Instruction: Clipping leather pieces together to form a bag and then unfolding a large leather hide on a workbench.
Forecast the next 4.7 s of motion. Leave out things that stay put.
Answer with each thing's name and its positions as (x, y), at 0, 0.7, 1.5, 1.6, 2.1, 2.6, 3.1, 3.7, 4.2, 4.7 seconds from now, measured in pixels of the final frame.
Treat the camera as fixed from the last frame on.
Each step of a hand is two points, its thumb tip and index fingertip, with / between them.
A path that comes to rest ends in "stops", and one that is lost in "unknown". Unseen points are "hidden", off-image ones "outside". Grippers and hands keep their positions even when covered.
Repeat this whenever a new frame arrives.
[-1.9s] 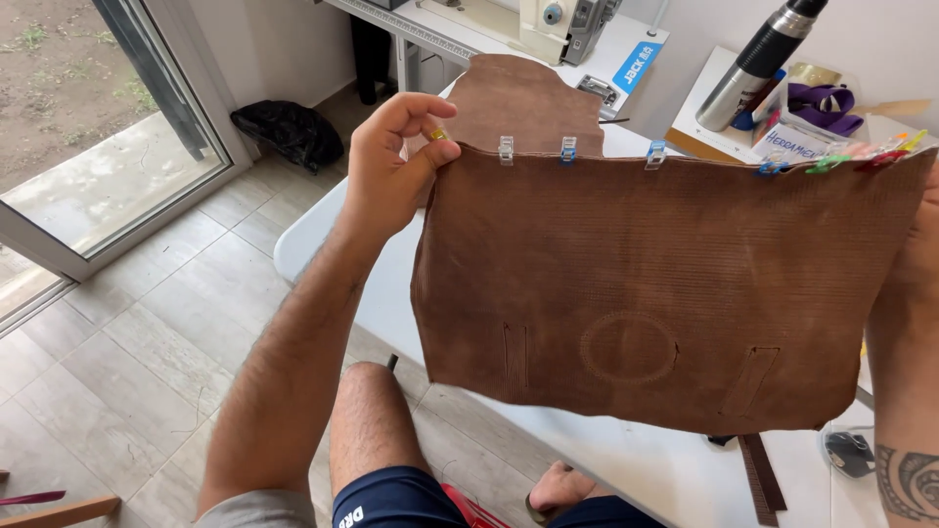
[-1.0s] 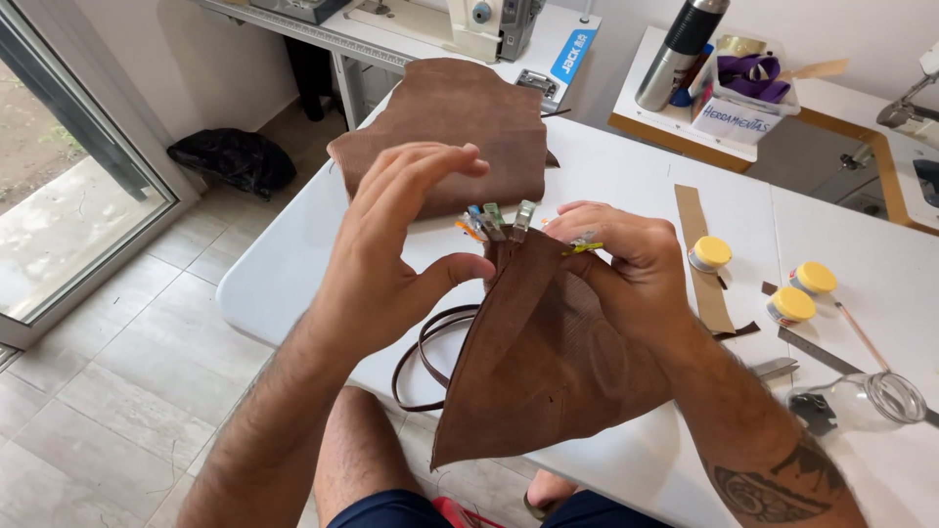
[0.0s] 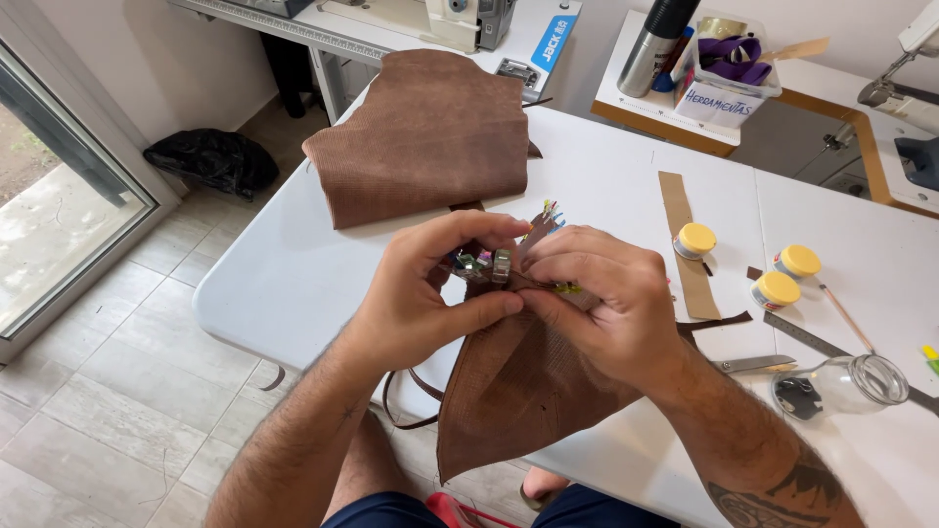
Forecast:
brown leather bag: (531, 374) (529, 336) (545, 355) (544, 363) (558, 354) (504, 328) (491, 332) (530, 343) outside outside
pink sewing clip: hidden (659, 277) (575, 257) (546, 272) (554, 251) (409, 216) (349, 265) (375, 272) (291, 392) hidden
orange sewing clip: hidden hidden hidden hidden hidden hidden hidden hidden (511, 503) (209, 421)
left hand: (524, 300)/(521, 226) (436, 253)/(431, 251) (506, 286)/(486, 245) (521, 290)/(502, 246) (495, 285)/(490, 225) (393, 234)/(373, 204) (303, 196)/(317, 165) (563, 223)/(554, 208) outside (168, 486)/(159, 466)
right hand: (519, 292)/(527, 280) (666, 282)/(680, 289) (579, 264)/(614, 266) (553, 264)/(600, 290) (559, 242)/(570, 256) (639, 212)/(638, 193) (599, 290)/(619, 266) (615, 317)/(633, 275) outside/(579, 498) (248, 455)/(251, 449)

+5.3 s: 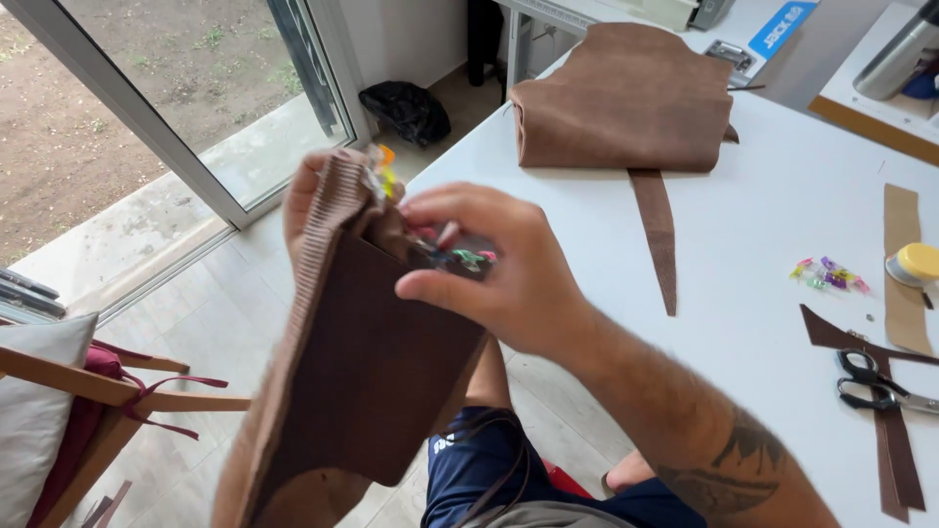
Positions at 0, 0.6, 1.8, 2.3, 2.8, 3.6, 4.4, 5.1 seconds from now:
brown leather bag: (367, 352) (440, 382) (446, 408) (474, 411) (513, 407) (541, 401) (596, 369) (631, 350)
pink sewing clip: hidden (517, 228) (511, 245) (512, 245) (521, 239) (533, 230) (558, 211) (579, 194)
orange sewing clip: (384, 155) (419, 275) (431, 306) (466, 314) (524, 313) (550, 305) (679, 273) (703, 271)
left hand: (384, 210)/(335, 158) (412, 334)/(416, 208) (416, 324)/(427, 307) (451, 351)/(453, 327) (511, 349)/(503, 326) (556, 346)/(518, 324) (609, 269)/(628, 272) (669, 278)/(663, 270)
right hand: (398, 288)/(400, 223) (458, 306)/(454, 302) (464, 329)/(459, 326) (500, 330)/(494, 329) (558, 327)/(548, 322) (595, 310)/(585, 309) (646, 293)/(649, 272) (665, 294)/(678, 282)

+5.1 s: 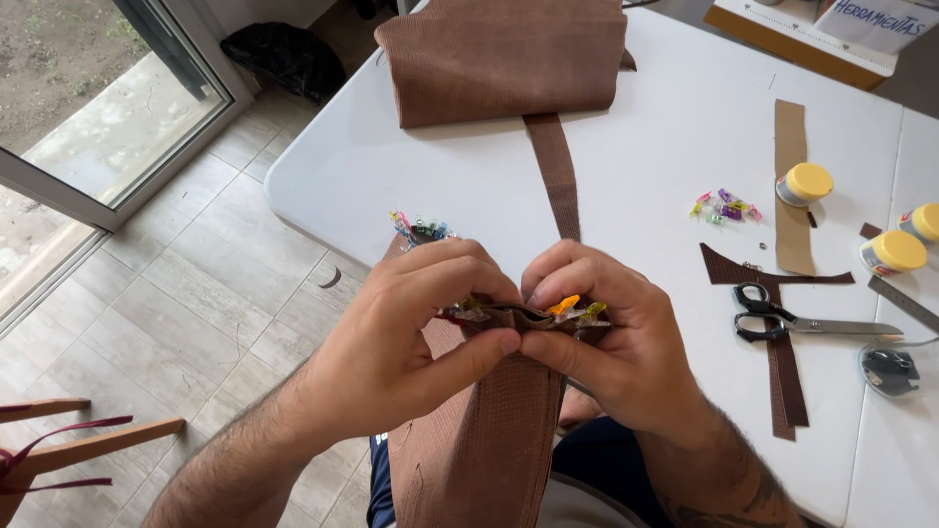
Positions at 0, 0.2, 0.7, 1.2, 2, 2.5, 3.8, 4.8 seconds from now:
brown leather bag: (484, 425) (477, 420) (480, 424) (476, 420) (473, 412) (477, 409) (487, 409) (476, 387)
pink sewing clip: (399, 221) (397, 222) (388, 221) (388, 215) (382, 212) (387, 210) (389, 207) (396, 201)
orange sewing clip: (563, 305) (567, 293) (556, 294) (559, 302) (545, 297) (543, 296) (558, 297) hidden
left hand: (520, 327)/(515, 314) (506, 325)/(517, 307) (519, 335)/(501, 316) (496, 341)/(501, 312) (513, 325)/(485, 317) (521, 322)/(531, 291) (530, 332)/(521, 320) (510, 322)/(498, 319)
right hand: (525, 335)/(541, 314) (542, 318)/(539, 308) (532, 321)/(530, 308) (525, 321)/(531, 317) (587, 325)/(550, 272) (548, 294)/(541, 285) (536, 312)/(531, 294) (553, 307)/(541, 292)

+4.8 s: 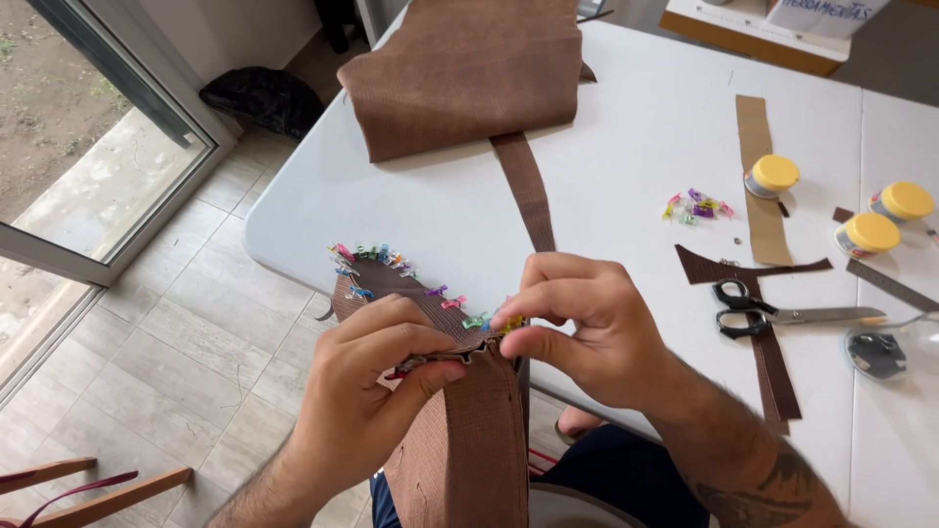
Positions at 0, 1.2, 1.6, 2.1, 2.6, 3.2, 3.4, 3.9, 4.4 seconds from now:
brown leather bag: (455, 418) (581, 136) (619, 213) (597, 205) (602, 201) (608, 221) (614, 212) stops
pink sewing clip: (342, 252) hidden (825, 136) (804, 199) (803, 225) hidden hidden hidden hidden
red sewing clip: hidden hidden (606, 234) (525, 207) (554, 208) (542, 268) (538, 261) hidden hidden
green sewing clip: hidden hidden (631, 223) (552, 208) (578, 210) (580, 257) (580, 257) (580, 257) hidden
blue sewing clip: hidden hidden (652, 213) (577, 208) (605, 214) (605, 254) (605, 254) (605, 254) (682, 241)
green sewing clip: hidden hidden (655, 285) (568, 277) (575, 271) (582, 293) stops
blue sewing clip: hidden hidden (642, 306) (542, 288) (550, 280) (559, 308) stops
left hand: (467, 358)/(455, 356) (643, 20)/(633, 41) (609, 273)/(612, 268) (511, 226)/(537, 226) (533, 217)/(540, 217) (484, 262)/(503, 262) (563, 268)/(530, 251) (507, 238)/(520, 249) (522, 251)/(528, 268)
right hand: (504, 340)/(495, 325) (801, 54)/(777, 57) (735, 307)/(718, 312) (608, 274)/(593, 283) (624, 322)/(624, 340) (731, 289)/(714, 273) (662, 264)/(661, 243) (703, 252)/(685, 247) (691, 240)/(678, 241)

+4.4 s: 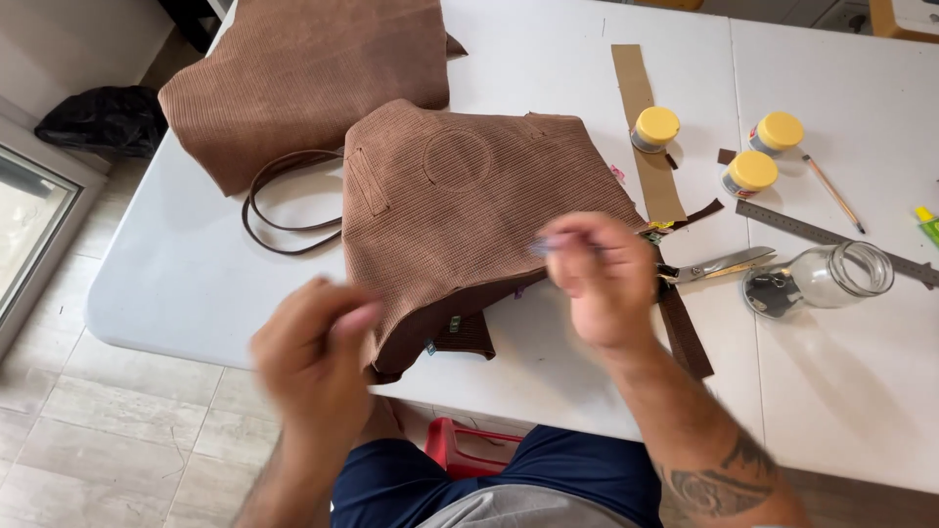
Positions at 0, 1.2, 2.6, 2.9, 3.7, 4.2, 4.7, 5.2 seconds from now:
brown leather bag: (469, 220) (474, 222) (453, 212) (451, 216) (470, 243) (471, 247) (471, 247) (467, 238)
pink sewing clip: hidden (673, 259) hidden (645, 239) (669, 261) stops
green sewing clip: (455, 323) (437, 313) hidden (391, 315) hidden hidden hidden hidden
blue sewing clip: (431, 348) (376, 316) hidden hidden hidden hidden hidden hidden
left hand: (359, 305)/(374, 321) (380, 316)/(396, 346) (401, 342)/(401, 321) (387, 324)/(387, 333) (399, 371)/(416, 391) (459, 378)/(474, 385) (549, 357)/(552, 341) (567, 282)/(555, 286)
right hand: (554, 242)/(543, 245) (533, 318)/(534, 327) (534, 296)/(538, 284) (540, 291)/(558, 306) (568, 313)/(564, 338) (576, 337)/(575, 366) (663, 295)/(651, 285) (614, 276)/(613, 268)

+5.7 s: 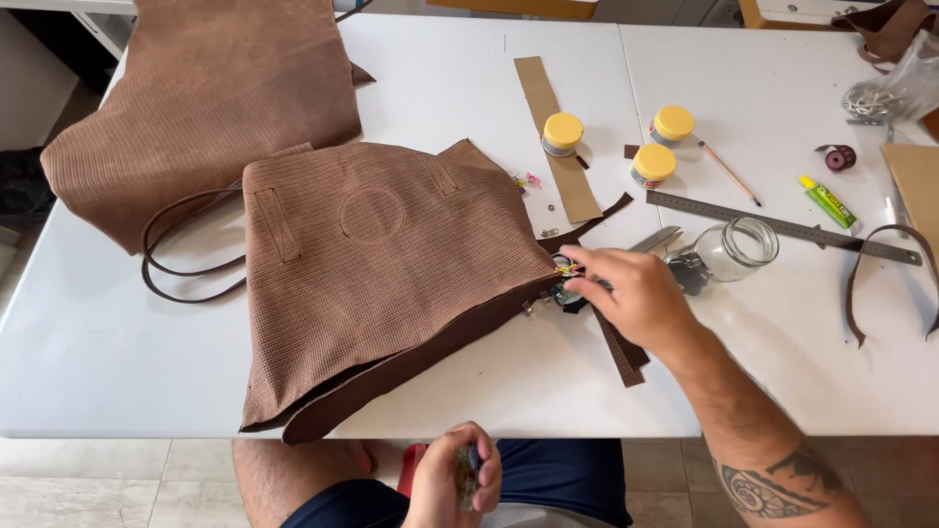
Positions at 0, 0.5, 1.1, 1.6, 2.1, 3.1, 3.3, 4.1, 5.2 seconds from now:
pink sewing clip: (565, 260) (565, 260) (574, 268) (682, 238) hidden hidden hidden hidden hidden
left hand: (472, 426)/(481, 452) (480, 427)/(486, 460) (508, 432)/(519, 441) (487, 362)/(486, 364) (537, 366)/(504, 381) (528, 321)/(533, 314) (529, 318)/(531, 314) (535, 325)/(538, 318) (485, 268)/(487, 267)
right hand: (573, 274)/(570, 257) (647, 231)/(638, 228) (575, 276)/(572, 249) (673, 240)/(663, 244) (575, 290)/(583, 283) (581, 284)/(578, 279) (629, 282)/(617, 281) (596, 295)/(591, 295) (557, 283)/(560, 279)

